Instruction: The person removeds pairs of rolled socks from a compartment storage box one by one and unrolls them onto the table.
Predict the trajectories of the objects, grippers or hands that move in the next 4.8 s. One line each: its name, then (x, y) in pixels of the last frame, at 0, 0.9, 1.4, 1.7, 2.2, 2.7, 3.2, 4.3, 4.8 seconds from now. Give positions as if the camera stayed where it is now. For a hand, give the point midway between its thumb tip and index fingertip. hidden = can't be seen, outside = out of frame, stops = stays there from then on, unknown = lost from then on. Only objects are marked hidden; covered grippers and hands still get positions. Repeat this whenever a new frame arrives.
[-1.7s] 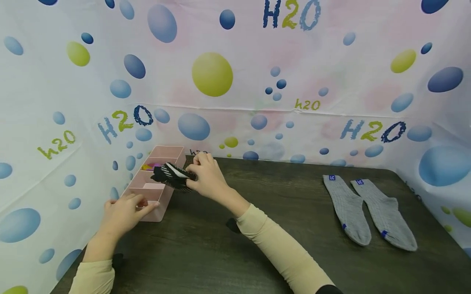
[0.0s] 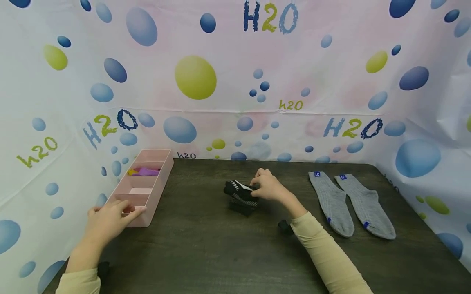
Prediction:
black and white striped sock: (241, 193) (244, 192) (244, 195) (244, 195) (244, 196) (245, 202) (245, 202) (249, 200) (251, 203)
black and white striped sock: (242, 198) (245, 196) (245, 200) (245, 200) (245, 201) (246, 205) (246, 205) (250, 203) (252, 205)
left hand: (138, 213) (144, 207) (181, 187) (206, 181) (232, 202) (248, 225) (252, 231) (252, 235) (254, 244)

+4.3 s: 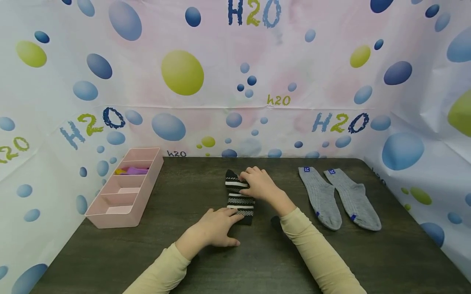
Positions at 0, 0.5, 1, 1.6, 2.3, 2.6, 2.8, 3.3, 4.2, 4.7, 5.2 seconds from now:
black and white striped sock: (238, 197) (240, 199) (238, 205) (237, 205) (237, 204) (237, 202) (237, 202) (237, 202) (227, 197) (222, 186) (229, 181)
black and white striped sock: (240, 199) (242, 202) (240, 206) (239, 206) (239, 205) (239, 203) (239, 203) (239, 202) (228, 198) (223, 188) (230, 182)
left hand: (242, 231) (243, 240) (240, 246) (238, 248) (239, 249) (239, 249) (238, 249) (240, 249) (221, 234) (203, 222) (202, 203)
right hand: (240, 188) (243, 185) (243, 190) (249, 183) (246, 182) (247, 176) (246, 174) (242, 178) (245, 181) (248, 182) (254, 193)

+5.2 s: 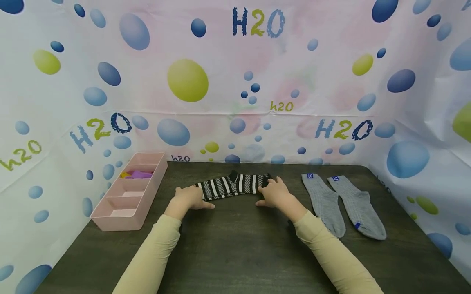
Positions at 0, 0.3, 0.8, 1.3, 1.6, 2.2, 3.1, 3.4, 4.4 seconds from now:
black and white striped sock: (232, 185) (236, 186) (240, 191) (251, 195) (260, 197) (279, 200) (293, 203) stops
black and white striped sock: (233, 187) (236, 187) (241, 192) (252, 196) (261, 198) (280, 200) (294, 203) stops
left hand: (205, 207) (208, 193) (219, 186) (234, 180) (241, 179) (265, 180) (281, 181) (281, 181) (280, 177)
right hand: (257, 198) (260, 209) (261, 227) (261, 244) (265, 248) (270, 260) (282, 256) (291, 245) (298, 242)

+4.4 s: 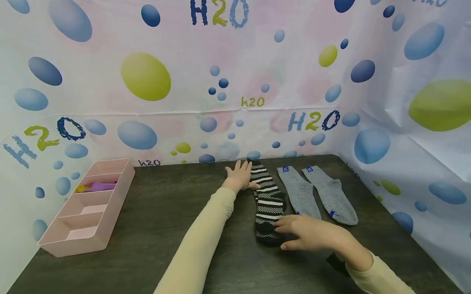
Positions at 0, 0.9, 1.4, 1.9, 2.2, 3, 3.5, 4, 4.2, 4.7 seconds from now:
black and white striped sock: (270, 201) (258, 195) (242, 198) (236, 204) (237, 207) (237, 205) (232, 203) stops
right hand: (277, 240) (269, 243) (252, 251) (241, 260) (237, 264) (233, 257) (215, 246) (188, 239) (179, 235) unknown

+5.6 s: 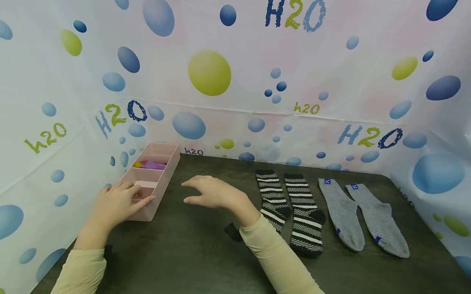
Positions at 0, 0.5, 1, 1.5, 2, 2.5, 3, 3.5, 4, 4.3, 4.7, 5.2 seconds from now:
rolled purple, red and yellow socks: (150, 165) (150, 165) (150, 165) (150, 165) (150, 165) (150, 165) (150, 165) (150, 164) (150, 163) (150, 163) (148, 156) (150, 154)
right hand: (182, 194) (169, 188) (160, 177) (163, 167) (160, 166) (160, 169) (163, 167) (160, 167) (159, 164) (159, 163) (156, 157) (159, 152)

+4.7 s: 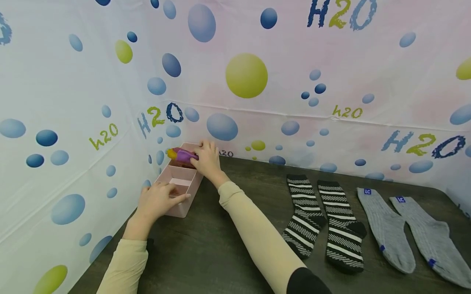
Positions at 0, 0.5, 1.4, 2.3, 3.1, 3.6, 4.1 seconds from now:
rolled purple, red and yellow socks: (183, 156) (186, 154) (217, 170) (237, 204) (249, 206) (249, 209) (251, 214)
left hand: (182, 197) (183, 194) (183, 194) (184, 194) (185, 194) (186, 193) (232, 196)
right hand: (191, 157) (194, 152) (227, 168) (244, 200) (256, 199) (258, 211) (256, 212)

